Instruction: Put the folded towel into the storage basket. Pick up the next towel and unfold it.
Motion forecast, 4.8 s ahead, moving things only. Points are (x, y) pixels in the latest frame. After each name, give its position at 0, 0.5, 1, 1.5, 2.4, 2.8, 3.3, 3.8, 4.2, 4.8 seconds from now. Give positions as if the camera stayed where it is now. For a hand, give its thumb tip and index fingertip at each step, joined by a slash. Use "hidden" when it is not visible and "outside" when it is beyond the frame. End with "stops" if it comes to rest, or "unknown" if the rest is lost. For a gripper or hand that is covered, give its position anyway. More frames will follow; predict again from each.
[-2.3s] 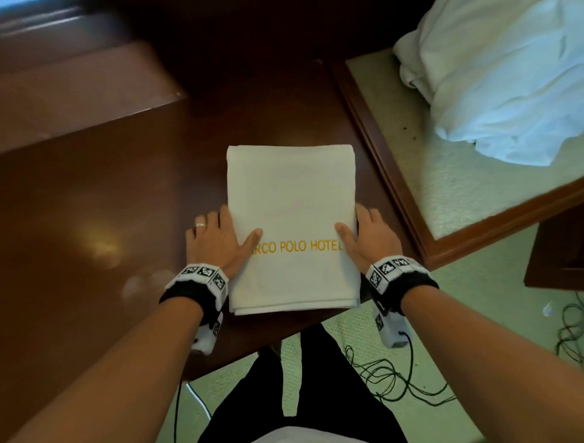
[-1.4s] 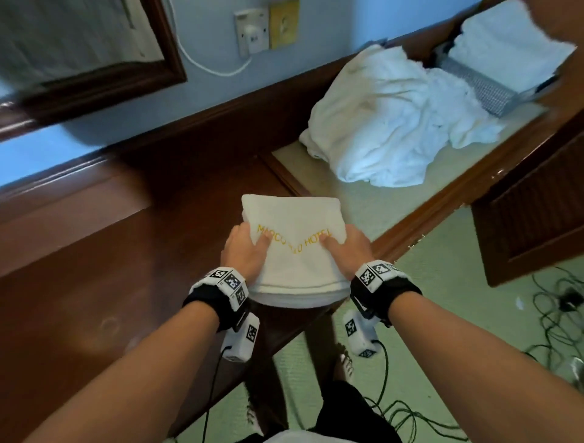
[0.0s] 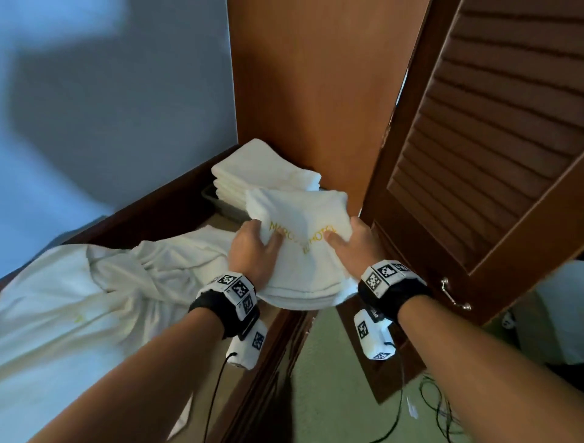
folded white towel with gold hotel lettering: (299, 245) (290, 183) (263, 156) (260, 174) (264, 178) (265, 179) (249, 165) stops
white hotel towel with faint yellow stain: (73, 324) (73, 324) (73, 324) (73, 324) (73, 324) (73, 324) (73, 324) (73, 324) (101, 364) (17, 395)
left hand: (279, 228)/(267, 235) (280, 173)/(273, 175) (277, 152)/(269, 154) (276, 175)/(274, 183) (261, 170)/(242, 157) (260, 175)/(244, 164) (201, 230)/(192, 235) (62, 328)/(52, 336) (51, 350)/(26, 338) outside
right hand: (325, 232)/(340, 230) (307, 160)/(316, 159) (289, 131)/(294, 130) (299, 159)/(303, 160) (280, 176)/(276, 165) (283, 179)/(279, 166) (256, 211)/(265, 210) (158, 277)/(172, 274) (118, 307)/(135, 295) outside

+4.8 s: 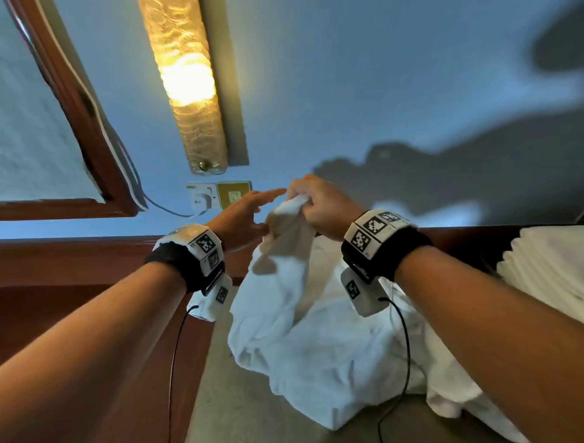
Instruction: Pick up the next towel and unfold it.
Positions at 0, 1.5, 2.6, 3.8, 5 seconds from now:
white hotel towel with faint yellow stain: (287, 306) (196, 282) (175, 291) (212, 315) outside
left hand: (274, 229)/(285, 197) (50, 218)/(71, 236) outside (81, 225)/(105, 241) outside
right hand: (301, 208)/(288, 209) (125, 245)/(139, 244) (41, 215)/(54, 223) (120, 229)/(134, 245) outside

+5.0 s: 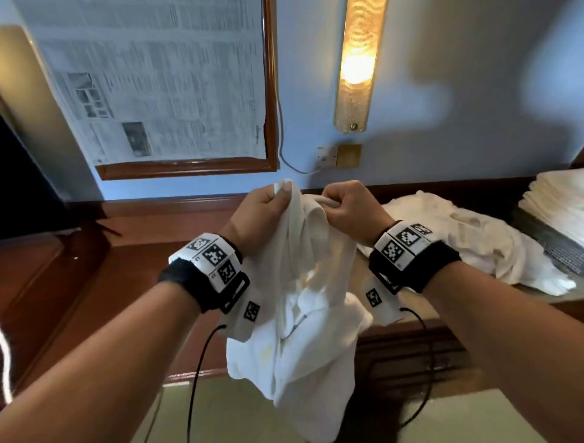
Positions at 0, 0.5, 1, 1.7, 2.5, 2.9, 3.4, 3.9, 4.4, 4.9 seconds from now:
white hotel towel with faint yellow stain: (297, 306) (232, 346) (247, 383) (247, 349) (249, 361) (245, 365) (219, 348) (178, 335) (197, 348) (236, 331)
left hand: (291, 182)/(295, 212) (207, 199)/(201, 232) (237, 241)/(252, 266) (232, 238)/(239, 255) (216, 245)/(226, 262) (216, 258)/(219, 271) (140, 136)/(148, 123) (124, 98)/(162, 102) (194, 189)/(199, 216) (219, 198)/(221, 213)
right hand: (312, 207)/(328, 217) (308, 324)/(313, 333) (257, 252)/(274, 262) (304, 346)/(312, 337) (317, 335)/(326, 347) (343, 210)/(337, 212) (200, 131)/(199, 121) (153, 87)/(124, 53) (202, 180)/(211, 192) (241, 239)/(244, 249)

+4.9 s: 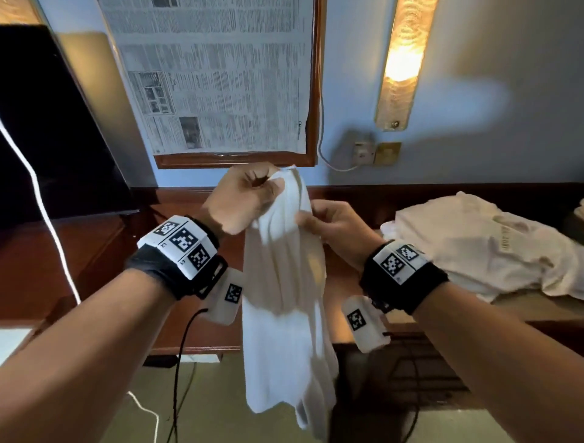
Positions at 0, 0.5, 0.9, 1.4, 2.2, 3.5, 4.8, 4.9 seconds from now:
white hotel towel with faint yellow stain: (287, 297) (280, 275) (276, 291) (270, 292) (257, 287) (297, 258) (348, 274) (349, 271)
left hand: (278, 181)/(279, 194) (229, 156)/(239, 161) (229, 171)/(235, 181) (286, 198)/(287, 204) (238, 170)/(238, 180) (284, 192)/(280, 201) (319, 265)/(318, 267) (312, 274)/(307, 280)
right hand: (295, 218)/(296, 228) (356, 290)/(359, 293) (362, 288)/(359, 288) (289, 210)/(290, 214) (335, 353)/(338, 359) (314, 130)/(315, 141) (350, 180)/(345, 178) (359, 171)/(353, 167)

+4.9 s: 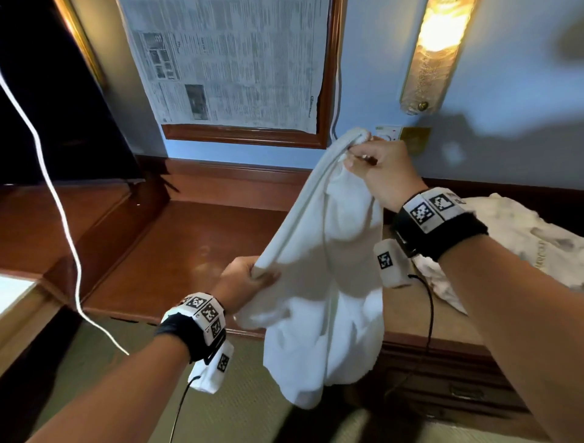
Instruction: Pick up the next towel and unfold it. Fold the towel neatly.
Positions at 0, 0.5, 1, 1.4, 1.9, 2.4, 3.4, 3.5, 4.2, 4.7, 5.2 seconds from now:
white hotel towel with faint yellow stain: (321, 274) (305, 284) (242, 326) (217, 325) (238, 281) (253, 251) (258, 261) (257, 261) (256, 264) (257, 258) (256, 259)
left hand: (282, 271)/(277, 276) (200, 230)/(199, 242) (132, 259)/(133, 264) (85, 263)/(100, 262) unknown
right hand: (347, 159)/(342, 154) (375, 203)/(375, 198) (380, 298)/(378, 300) (375, 302)/(374, 299) unknown

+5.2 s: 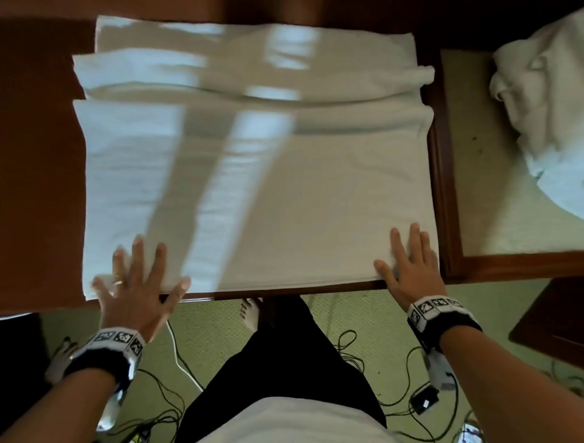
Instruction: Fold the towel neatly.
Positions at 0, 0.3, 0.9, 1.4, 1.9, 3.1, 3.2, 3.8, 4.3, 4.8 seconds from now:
white hotel towel with faint yellow stain: (258, 164) (258, 168) (263, 181) (268, 194) (263, 165) (258, 161) (256, 161) (267, 164) (267, 164) (267, 169)
left hand: (184, 286)/(162, 250) (219, 313)/(204, 249) (153, 300)/(162, 294) (110, 266)/(112, 272) (121, 171)/(126, 179) (250, 241)/(230, 202) (256, 243)/(238, 203) (154, 190)/(131, 170) (190, 66)/(177, 53) (184, 66)/(182, 53)
right hand: (379, 263)/(395, 231) (341, 295)/(352, 241) (407, 281)/(399, 274) (433, 245)/(420, 245) (409, 160)/(399, 161) (394, 190)/(408, 168) (362, 195)/(374, 167) (321, 203)/(323, 178) (363, 80)/(363, 75) (368, 69)/(365, 50)

